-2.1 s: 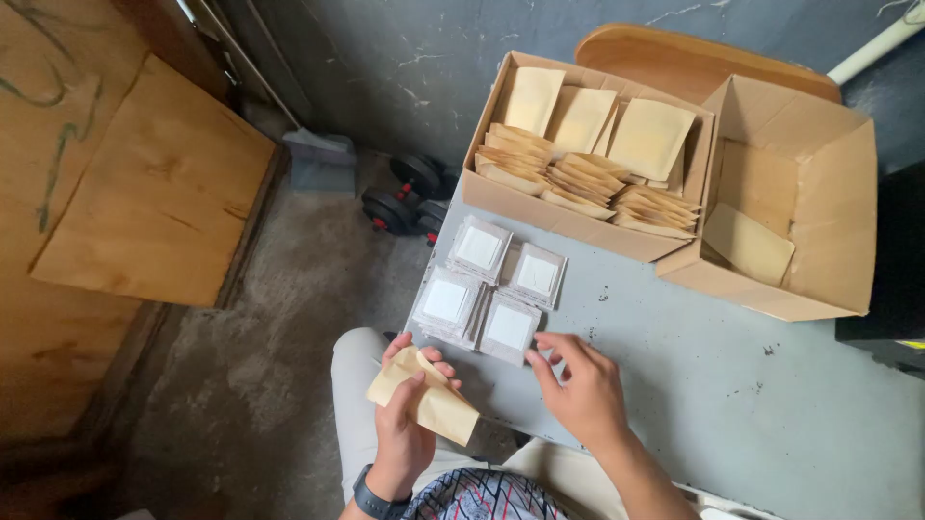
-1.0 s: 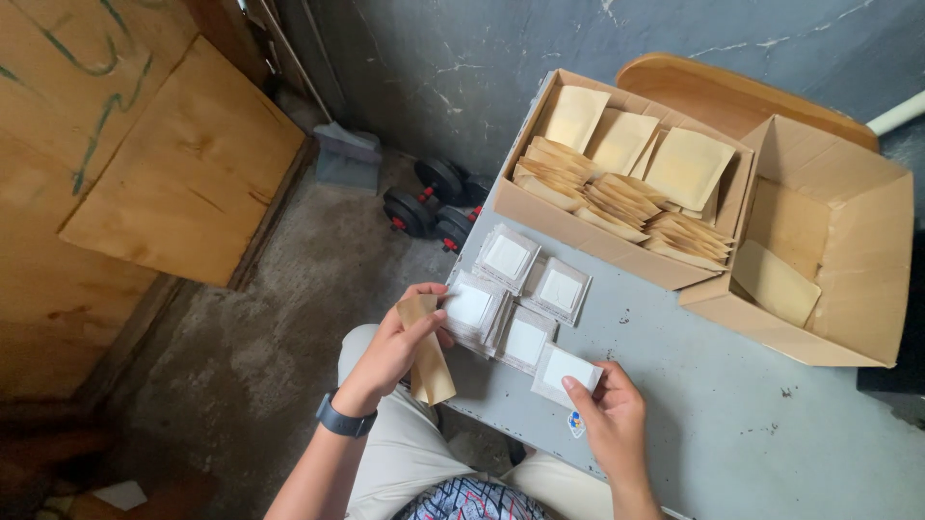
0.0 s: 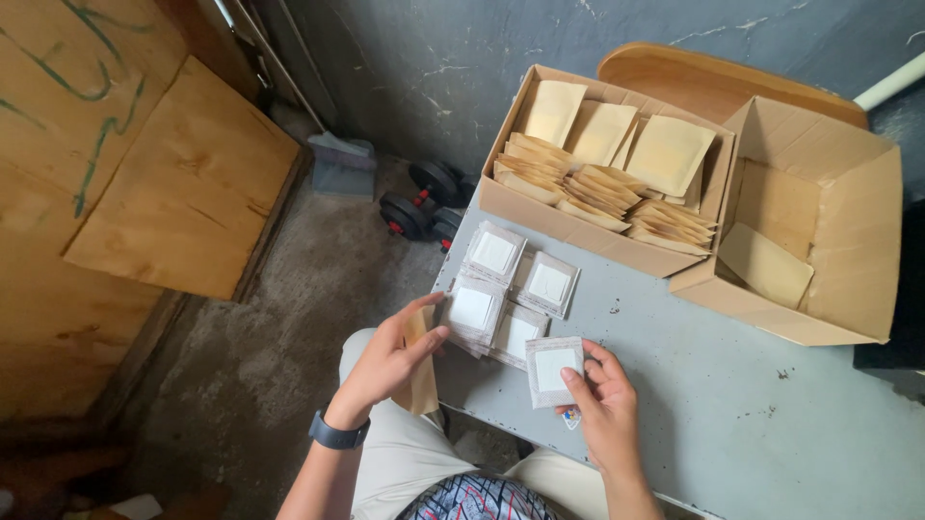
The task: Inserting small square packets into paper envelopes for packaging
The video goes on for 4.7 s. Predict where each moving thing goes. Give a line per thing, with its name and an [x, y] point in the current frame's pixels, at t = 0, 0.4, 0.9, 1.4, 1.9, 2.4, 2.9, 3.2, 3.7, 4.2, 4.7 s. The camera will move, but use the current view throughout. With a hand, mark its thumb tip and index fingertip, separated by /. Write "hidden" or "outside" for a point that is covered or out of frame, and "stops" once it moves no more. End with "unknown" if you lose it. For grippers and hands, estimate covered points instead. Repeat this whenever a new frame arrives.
tan paper envelope: [418, 361] [395, 294] [531, 201] [597, 133] [592, 117] [584, 121] [590, 125] [589, 124] [589, 123] [587, 122] [587, 113]
white square packet: [555, 371] [550, 388] [604, 301] [634, 245] [642, 227] [635, 227] [648, 227] [649, 228] [643, 227] [654, 218] [673, 206]
left hand: [446, 330]/[448, 296] [366, 264]/[372, 237] [519, 153]/[523, 92] [600, 79]/[605, 25] [593, 73]/[594, 8] [589, 76]/[592, 10] [598, 83]/[593, 11] [595, 90]/[593, 11] [598, 98]/[592, 11] [592, 108]/[579, 0] [585, 107]/outside
right hand: [568, 371]/[579, 343] [563, 370]/[555, 346] [608, 257]/[614, 250] [642, 209]/[647, 198] [654, 199]/[660, 189] [649, 198]/[660, 189] [664, 196]/[670, 189] [663, 197]/[670, 189] [657, 198]/[662, 190] [671, 193]/[679, 187] [702, 184]/[713, 172]

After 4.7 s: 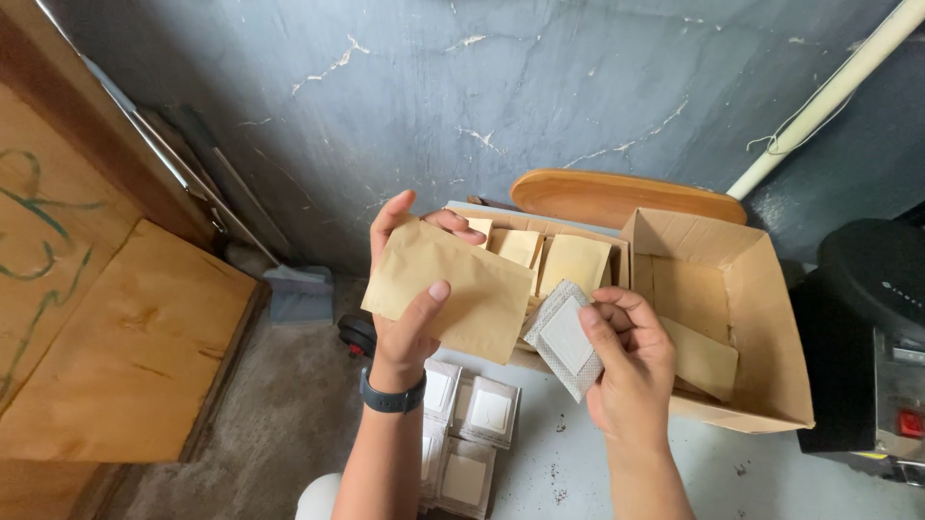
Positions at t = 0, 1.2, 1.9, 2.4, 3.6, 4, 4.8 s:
tan paper envelope: [449, 289] [459, 295] [467, 298] [471, 300] [480, 303] [484, 305] [497, 300]
white square packet: [568, 338] [557, 341] [545, 353] [548, 361] [555, 374] [559, 372] [575, 348]
left hand: [442, 289]/[411, 196] [459, 306]/[411, 210] [475, 311]/[427, 212] [477, 310]/[431, 212] [480, 308]/[455, 207] [488, 310]/[460, 208] [511, 296]/[455, 204]
right hand: [590, 313]/[599, 299] [576, 320]/[587, 292] [558, 331]/[562, 305] [560, 326]/[563, 311] [564, 330]/[571, 319] [569, 331]/[577, 320] [593, 324]/[583, 291]

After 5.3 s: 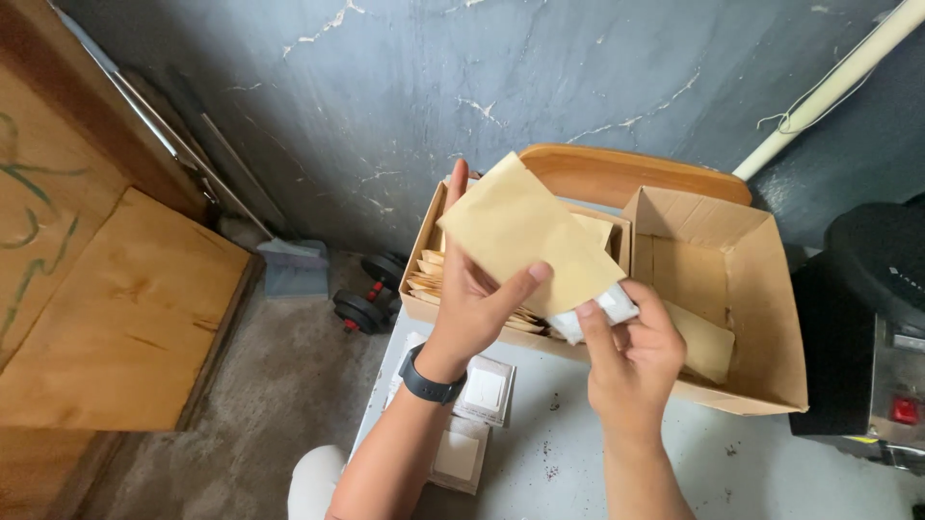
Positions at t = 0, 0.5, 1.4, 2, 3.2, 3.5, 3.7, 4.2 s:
tan paper envelope: [529, 238] [465, 261] [460, 267] [458, 268] [496, 278] [600, 260] [632, 262] [604, 269]
white square packet: [596, 312] [523, 317] [514, 323] [502, 328] hidden hidden hidden hidden
left hand: [542, 267]/[486, 184] [447, 226]/[423, 191] [432, 233]/[421, 209] [440, 235]/[424, 211] [507, 260]/[484, 210] [540, 255]/[544, 221] [566, 278]/[565, 273] [564, 296]/[570, 252]
right hand: [587, 304]/[601, 298] [549, 321]/[523, 312] [543, 318]/[527, 317] [529, 313]/[514, 312] [540, 311]/[535, 319] [614, 299]/[626, 281] [656, 285]/[656, 285] [631, 290]/[633, 292]

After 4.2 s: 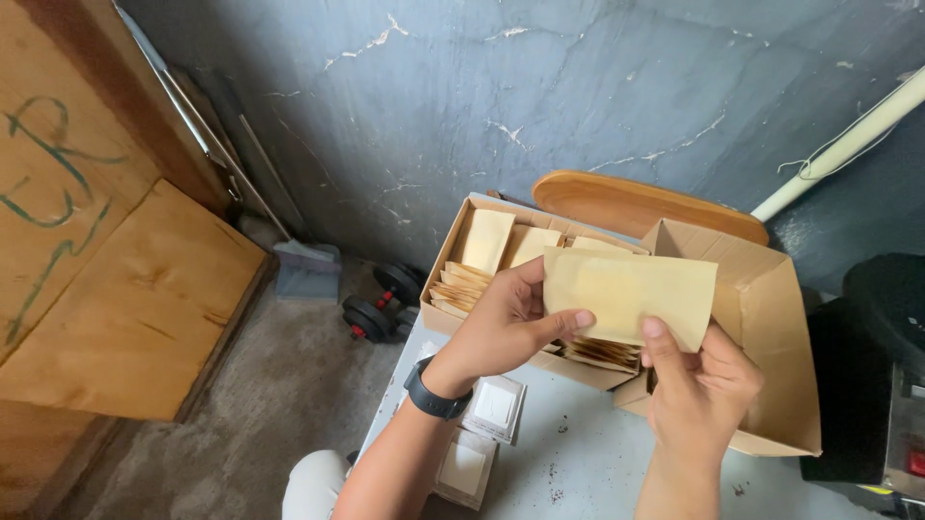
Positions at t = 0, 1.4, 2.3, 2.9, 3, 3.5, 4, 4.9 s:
tan paper envelope: [629, 296] [610, 319] [618, 333] [623, 334] [627, 335] [583, 332] [577, 332] [581, 342]
left hand: [590, 318]/[597, 277] [628, 345]/[624, 324] [625, 321]/[609, 346] [627, 394]/[585, 374] [624, 400]/[576, 374] [613, 375]/[564, 364] [625, 381]/[589, 354] [625, 340]/[601, 345]
right hand: [654, 319]/[655, 321] [657, 322]/[640, 313] [666, 323]/[655, 333] [703, 328]/[686, 336] [715, 333]/[704, 332] [706, 325]/[703, 311] [693, 323]/[690, 302] [683, 326]/[688, 310]

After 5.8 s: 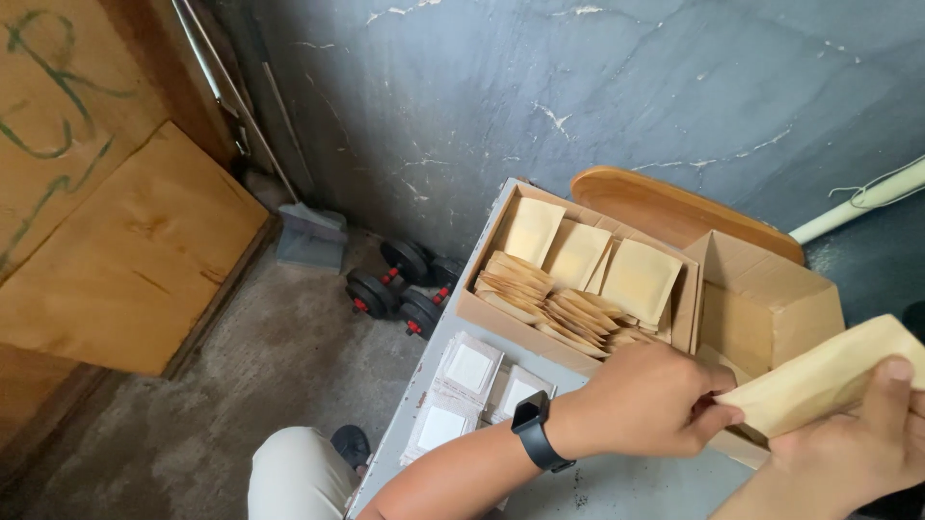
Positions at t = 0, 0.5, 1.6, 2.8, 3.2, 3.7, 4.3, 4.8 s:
tan paper envelope: [821, 378] [776, 375] [536, 219] stops
tan paper envelope: hidden hidden [732, 389] [732, 391] [726, 376] [814, 357] outside outside
left hand: [728, 414]/[705, 412] [704, 496]/[701, 496] outside [610, 483]/[577, 504] [462, 492]/outside [449, 496]/outside outside outside
right hand: [899, 361]/[884, 354] [827, 351]/[827, 331] [557, 204]/[562, 206] [709, 404]/[713, 361] [710, 402]/[712, 358] [825, 361]/[820, 354] outside outside

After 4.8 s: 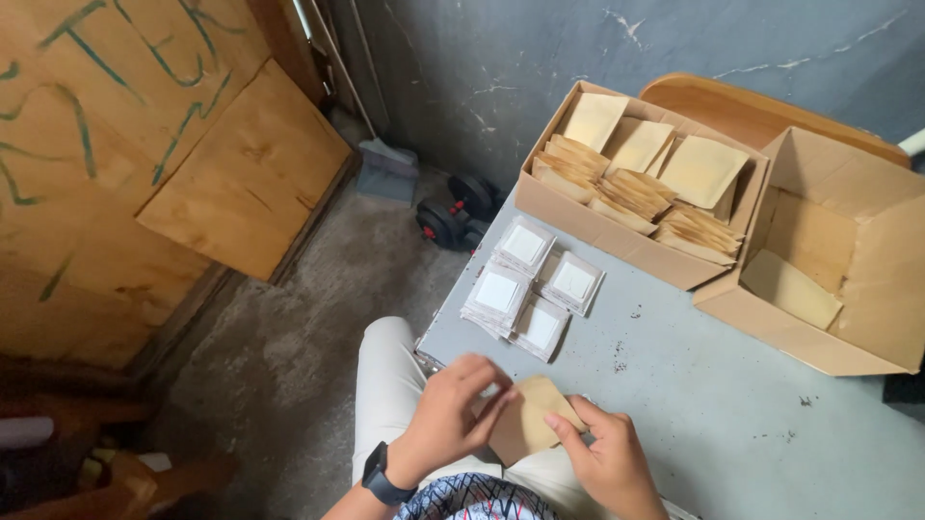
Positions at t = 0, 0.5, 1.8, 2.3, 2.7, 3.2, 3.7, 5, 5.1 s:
tan paper envelope: [532, 417] [487, 369] [499, 344] [488, 346] [491, 350] [491, 358] [520, 344] [475, 396] [466, 390]
left hand: [514, 391]/[506, 391] [527, 395]/[509, 403] [533, 373]/[527, 384] [533, 379]/[527, 384] [534, 379]/[528, 389] [538, 379]/[534, 388] [508, 356]/[501, 327] [481, 371]/[472, 328] [471, 364]/[461, 326]
right hand: [553, 419]/[586, 441] [519, 423]/[520, 389] [541, 404]/[543, 380] [548, 389]/[550, 388] [536, 396]/[538, 405] [541, 391]/[554, 385] [552, 384]/[549, 392] [490, 450]/[494, 446] [483, 448]/[484, 428]

